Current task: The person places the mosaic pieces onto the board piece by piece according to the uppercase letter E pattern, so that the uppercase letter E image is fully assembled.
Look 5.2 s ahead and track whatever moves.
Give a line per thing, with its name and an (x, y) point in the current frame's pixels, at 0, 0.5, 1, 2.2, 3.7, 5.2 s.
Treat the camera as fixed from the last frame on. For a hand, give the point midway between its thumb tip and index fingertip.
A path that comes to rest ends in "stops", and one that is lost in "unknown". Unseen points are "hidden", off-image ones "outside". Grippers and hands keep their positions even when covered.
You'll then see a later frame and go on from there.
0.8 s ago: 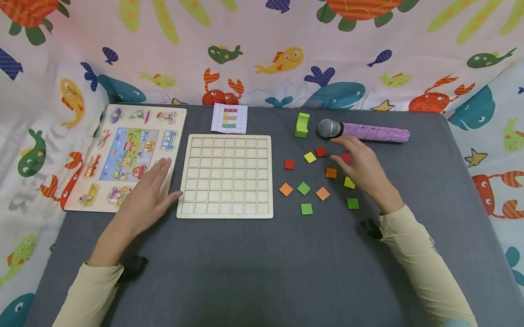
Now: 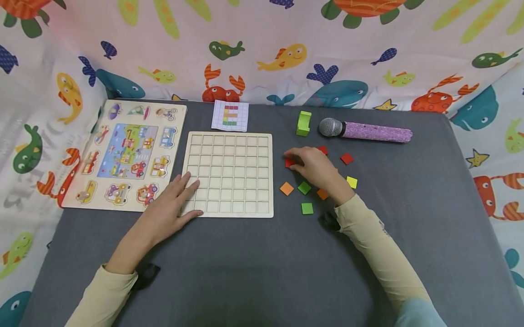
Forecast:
red square tile: (289, 163) (288, 164) (259, 158) (217, 150) stops
red square tile: (323, 150) (323, 150) (323, 150) (323, 150) (323, 150) (282, 149)
right hand: (288, 162) (285, 160) (259, 152) (215, 145) (313, 150) (280, 147)

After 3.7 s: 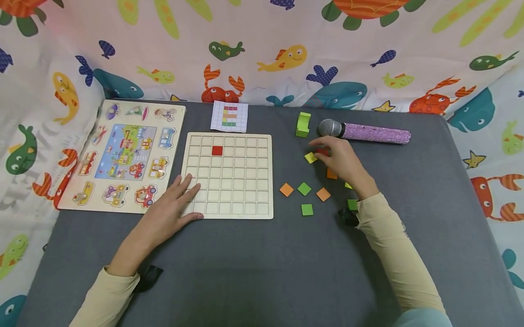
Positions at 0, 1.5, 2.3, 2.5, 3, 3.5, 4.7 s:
red square tile: (323, 151) (281, 150) (230, 150) stops
right hand: (312, 151) (280, 148) (231, 147) (228, 147) (228, 147) (235, 147) (348, 156)

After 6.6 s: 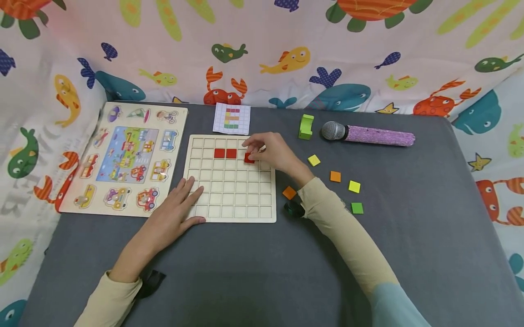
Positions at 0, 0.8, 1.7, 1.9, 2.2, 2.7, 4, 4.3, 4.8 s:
yellow square tile: (314, 160) (314, 160) (314, 160) (314, 160) (314, 160) (316, 162) (245, 162) (224, 162) (218, 163)
right hand: (249, 152) (240, 149) (274, 150) (296, 153) (312, 158) (314, 159) (247, 156) (227, 157) (220, 159)

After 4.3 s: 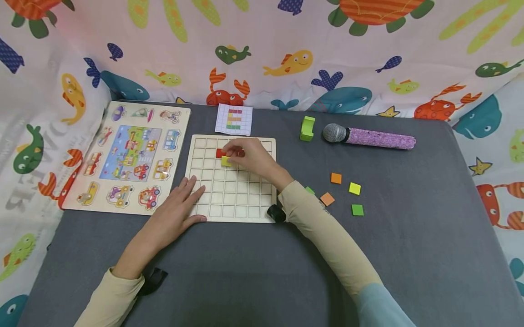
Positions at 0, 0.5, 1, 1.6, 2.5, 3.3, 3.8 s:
orange square tile: (336, 178) (336, 178) (336, 178) (336, 178) (336, 178) (335, 176) (315, 171)
right hand: (229, 158) (222, 159) (222, 160) (245, 151) (328, 165) (334, 174) (314, 165)

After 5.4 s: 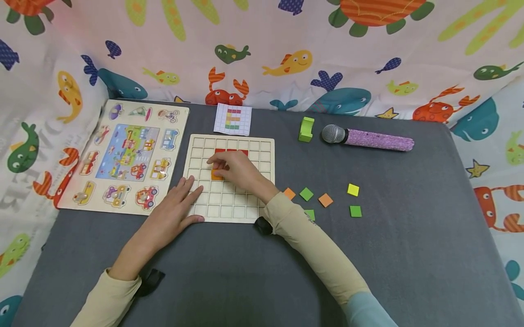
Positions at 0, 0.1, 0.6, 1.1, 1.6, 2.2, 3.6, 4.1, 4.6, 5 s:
orange square tile: (289, 193) (289, 193) (289, 193) (289, 193) (288, 196) (285, 192) (230, 175) stops
right hand: (214, 170) (214, 170) (216, 171) (256, 176) (285, 194) (281, 190) (228, 171) (235, 168) (284, 170) (317, 186)

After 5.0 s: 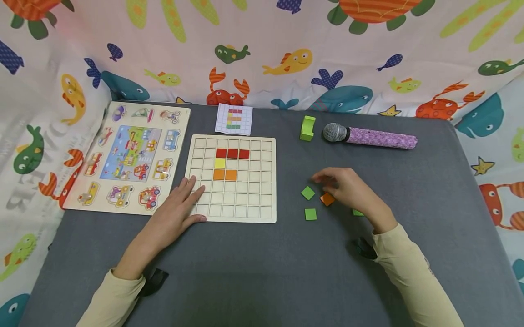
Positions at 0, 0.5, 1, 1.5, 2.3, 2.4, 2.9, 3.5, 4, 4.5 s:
orange square tile: (327, 199) (328, 198) (324, 194) (289, 178) (243, 174) stops
right hand: (318, 185) (325, 198) (321, 190) (288, 174) (241, 170) (240, 171) (243, 173) (305, 167) (350, 183) (352, 185)

